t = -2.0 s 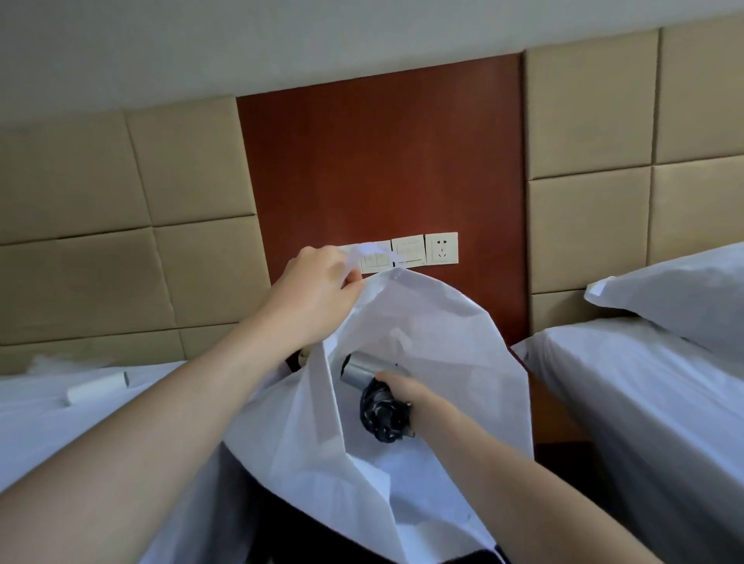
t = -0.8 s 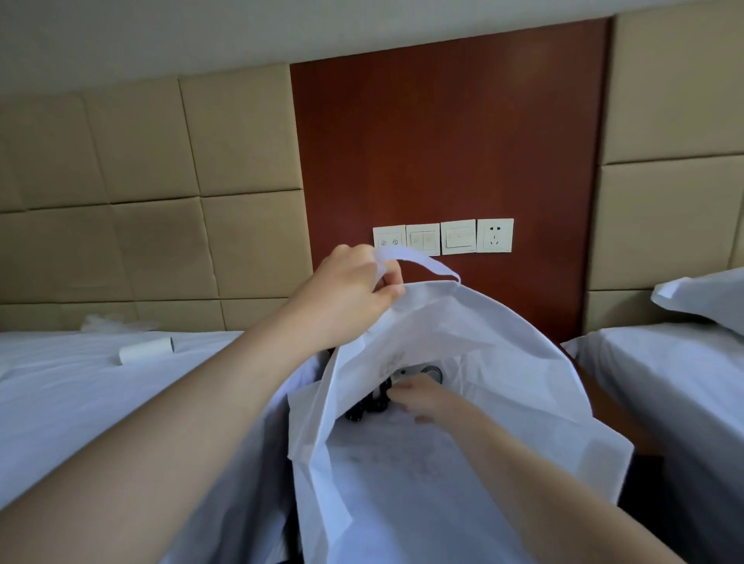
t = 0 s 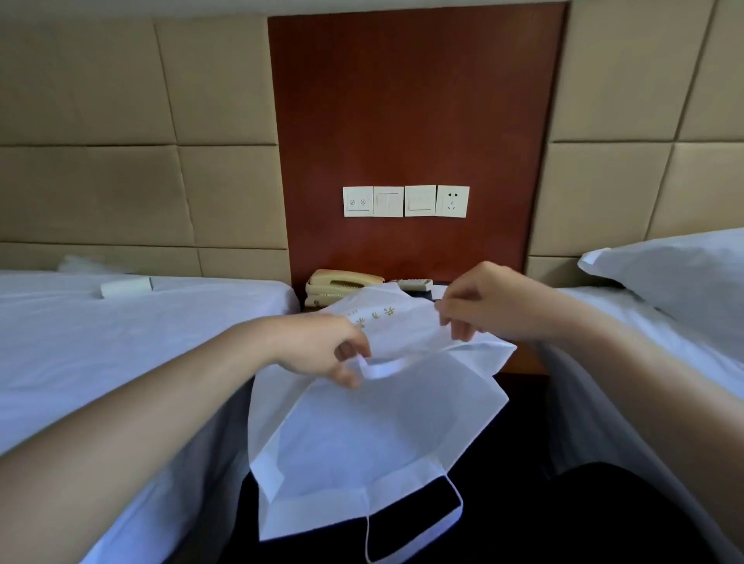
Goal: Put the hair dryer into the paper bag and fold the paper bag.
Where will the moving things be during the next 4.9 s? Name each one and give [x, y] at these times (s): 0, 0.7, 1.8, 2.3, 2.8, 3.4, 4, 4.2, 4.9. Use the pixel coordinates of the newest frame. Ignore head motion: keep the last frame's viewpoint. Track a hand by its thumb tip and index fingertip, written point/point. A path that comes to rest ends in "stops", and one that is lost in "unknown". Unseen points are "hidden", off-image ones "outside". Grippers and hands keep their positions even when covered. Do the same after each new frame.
white paper bag with gold logo: [374, 401] [363, 404] [363, 387] [349, 322] [335, 297] [333, 326] [337, 327] [339, 329] [335, 333]
left hand: [361, 383]/[364, 368] [292, 404]/[283, 423] [268, 454]/[283, 433] [221, 326]/[250, 330] [304, 286]/[276, 280] [334, 311]/[333, 313] [352, 312]/[343, 304] [351, 315]/[342, 304] [336, 309]/[333, 306]
right hand: [435, 305]/[443, 331] [453, 399]/[455, 401] [484, 392]/[468, 370] [457, 282]/[443, 284] [374, 275]/[393, 254] [357, 300]/[357, 283] [388, 304]/[399, 288] [403, 309]/[394, 297] [355, 305]/[364, 298]

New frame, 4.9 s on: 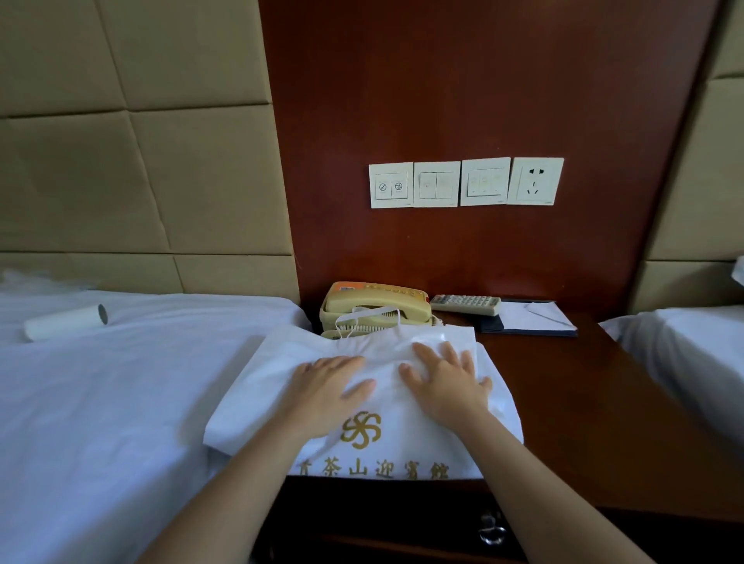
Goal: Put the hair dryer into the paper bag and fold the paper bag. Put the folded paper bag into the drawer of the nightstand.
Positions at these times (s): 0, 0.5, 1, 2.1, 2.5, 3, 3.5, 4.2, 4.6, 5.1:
white paper bag with gold logo: [370, 405] [386, 413] [481, 415] [508, 426] stops
wooden nightstand drawer with ring pull: [488, 526] [488, 526] [488, 526] [488, 526] [488, 526] [487, 532] outside outside outside outside
left hand: [374, 379]/[365, 356] [347, 393]/[330, 384] [433, 386]/[411, 369] outside/[502, 523] outside/[440, 513] outside/[414, 492] outside outside outside [495, 425]/[476, 428]
right hand: [402, 364]/[412, 343] [424, 381]/[436, 356] [534, 384]/[547, 362] outside outside/[526, 550] [497, 526]/outside outside outside outside [588, 425]/[600, 443]

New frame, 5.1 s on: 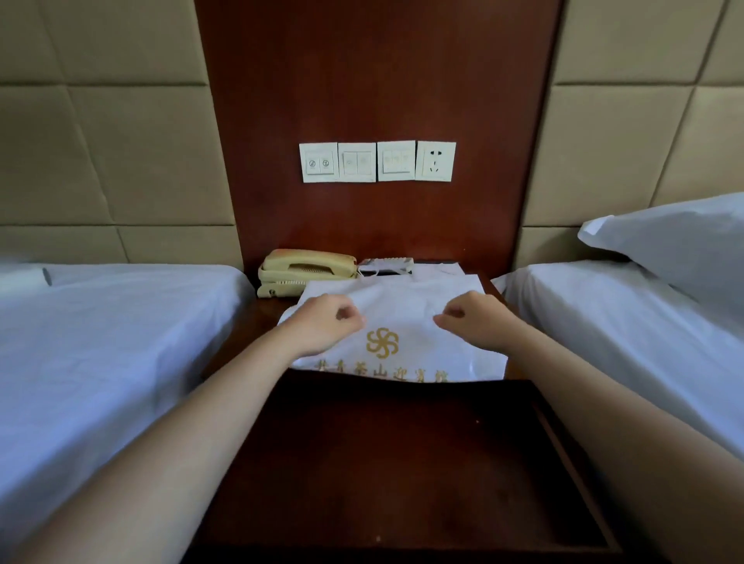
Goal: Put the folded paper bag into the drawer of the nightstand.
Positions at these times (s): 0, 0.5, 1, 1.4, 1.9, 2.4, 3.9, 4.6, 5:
white paper bag with gold logo: [393, 328] [386, 328] [388, 326] [387, 329] [390, 364] [405, 474] [397, 459] [403, 473] [399, 463]
left hand: [370, 318]/[361, 325] [350, 307]/[291, 306] [340, 304]/[279, 313] [332, 307]/[292, 320] [307, 327]/[269, 327] [285, 427]/[241, 412] [387, 435]/[375, 383] [423, 479]/[392, 417] [422, 466]/[390, 404]
right hand: [433, 316]/[444, 330] [425, 299]/[475, 293] [415, 308]/[476, 296] [423, 315]/[472, 298] [436, 351]/[486, 317] [474, 435]/[510, 402] [422, 435]/[410, 382] [403, 440]/[413, 416] [412, 410]/[416, 385]

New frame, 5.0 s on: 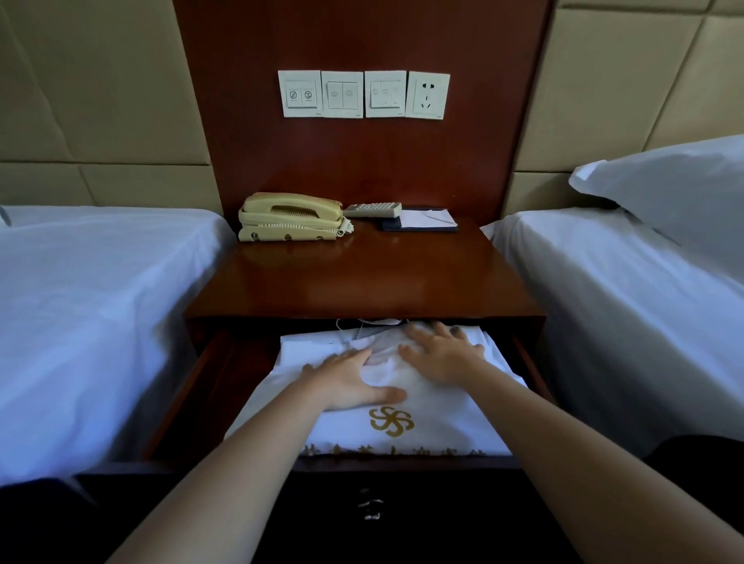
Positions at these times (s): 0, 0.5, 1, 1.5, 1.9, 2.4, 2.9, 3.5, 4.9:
white paper bag with gold logo: [386, 393] [386, 380] [386, 376] [385, 369] [385, 369] [381, 338] [381, 352] [381, 350] hidden
wooden nightstand drawer with ring pull: [371, 479] [371, 479] [371, 479] [371, 479] [371, 422] [370, 383] [372, 407] [371, 404] [370, 346]
left hand: [408, 395]/[377, 342] [405, 374]/[384, 329] [350, 375]/[340, 335] [352, 368]/[343, 359] [375, 394]/[356, 404] [383, 367]/[362, 332] [388, 389]/[362, 326] [386, 404]/[373, 341] [376, 342]/[362, 304]
right hand: [399, 346]/[403, 324] [422, 356]/[425, 323] [437, 401]/[429, 335] [427, 380]/[416, 357] [408, 411]/[415, 391] [402, 371]/[419, 351] [402, 399]/[403, 343] [407, 406]/[416, 336] [402, 344]/[423, 310]

